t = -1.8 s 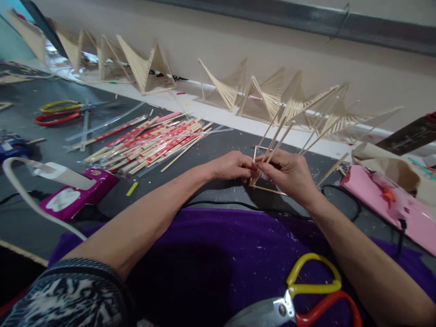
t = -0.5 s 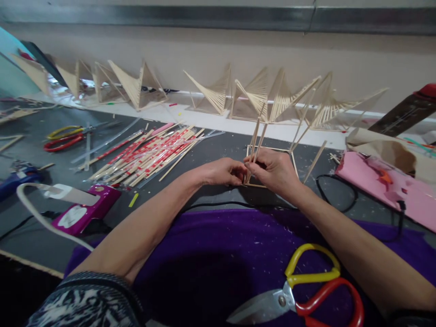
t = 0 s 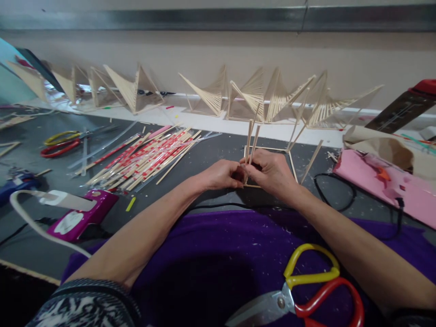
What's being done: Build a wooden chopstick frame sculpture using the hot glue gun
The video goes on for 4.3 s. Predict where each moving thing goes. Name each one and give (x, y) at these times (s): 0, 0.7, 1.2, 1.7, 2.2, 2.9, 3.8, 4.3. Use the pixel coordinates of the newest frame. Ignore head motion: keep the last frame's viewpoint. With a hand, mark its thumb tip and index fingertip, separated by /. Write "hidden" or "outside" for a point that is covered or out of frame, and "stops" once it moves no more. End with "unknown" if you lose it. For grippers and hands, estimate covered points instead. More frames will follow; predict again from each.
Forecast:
left hand: (241, 187)/(242, 186) (241, 185)/(244, 185) (242, 185)/(244, 186) (241, 185)/(244, 186) (240, 172)/(237, 178) (244, 163)/(249, 150) (249, 163)/(249, 162) (249, 163)/(250, 157)
right hand: (247, 165)/(243, 172) (246, 164)/(242, 171) (247, 164)/(242, 170) (247, 164)/(243, 171) (243, 165)/(244, 173) (247, 161)/(244, 155) (253, 155)/(254, 159) (253, 155)/(252, 159)

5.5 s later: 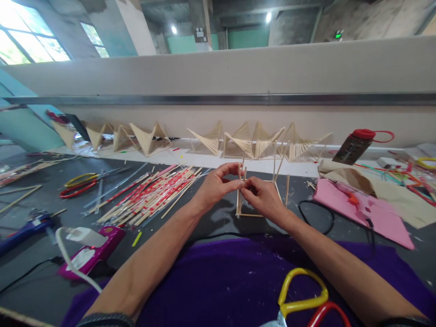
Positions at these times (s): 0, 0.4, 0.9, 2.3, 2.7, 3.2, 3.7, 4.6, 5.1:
left hand: (245, 183)/(244, 168) (246, 179)/(247, 173) (247, 181)/(251, 179) (239, 210)/(243, 208) (241, 216)/(244, 214) (241, 216)/(244, 216) (240, 216)/(243, 216) (240, 218)/(241, 215) (235, 179)/(236, 179)

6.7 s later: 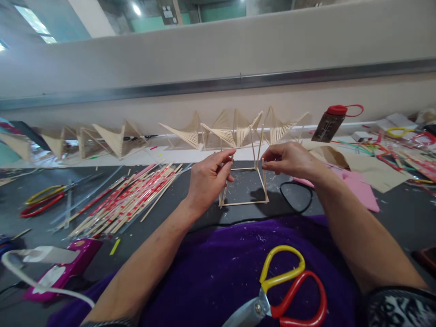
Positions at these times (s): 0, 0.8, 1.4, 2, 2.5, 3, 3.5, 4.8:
left hand: (232, 163)/(236, 152) (248, 162)/(251, 159) (253, 164)/(257, 162) (254, 165)/(259, 162) (256, 164)/(259, 157) (256, 164)/(258, 157) (257, 165)/(260, 161) (260, 163)/(263, 159)
right hand: (263, 166)/(264, 167) (257, 168)/(259, 172) (258, 167)/(259, 173) (257, 169)/(259, 173) (258, 169)/(259, 173) (258, 170)/(258, 173) (260, 169)/(262, 172) (263, 168)/(262, 170)

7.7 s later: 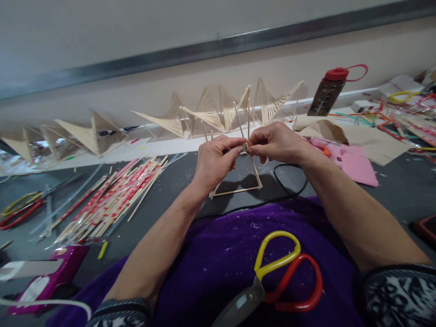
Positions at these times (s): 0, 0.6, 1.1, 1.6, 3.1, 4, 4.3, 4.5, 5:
pink hot glue gun: (330, 150) (330, 150) (330, 150) (330, 150) (330, 150) (330, 150) (332, 149) (329, 145) (321, 126)
right hand: (249, 152)/(251, 155) (247, 153)/(250, 155) (249, 152)/(250, 155) (246, 154)/(251, 156) (250, 153)/(251, 155) (336, 138)/(341, 142) (327, 154)/(340, 159) (330, 151)/(334, 155) (322, 138)/(314, 140)

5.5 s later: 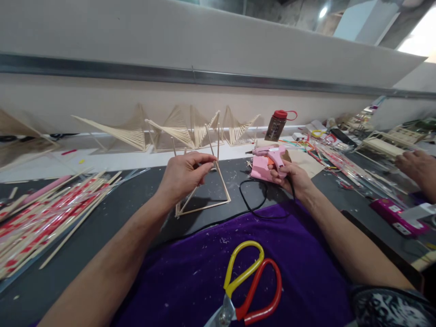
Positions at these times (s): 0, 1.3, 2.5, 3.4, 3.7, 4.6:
pink hot glue gun: (275, 157) (253, 164) (245, 165) stops
right hand: (279, 173)/(274, 166) (268, 175)/(259, 175) (259, 177)/(254, 177) stops

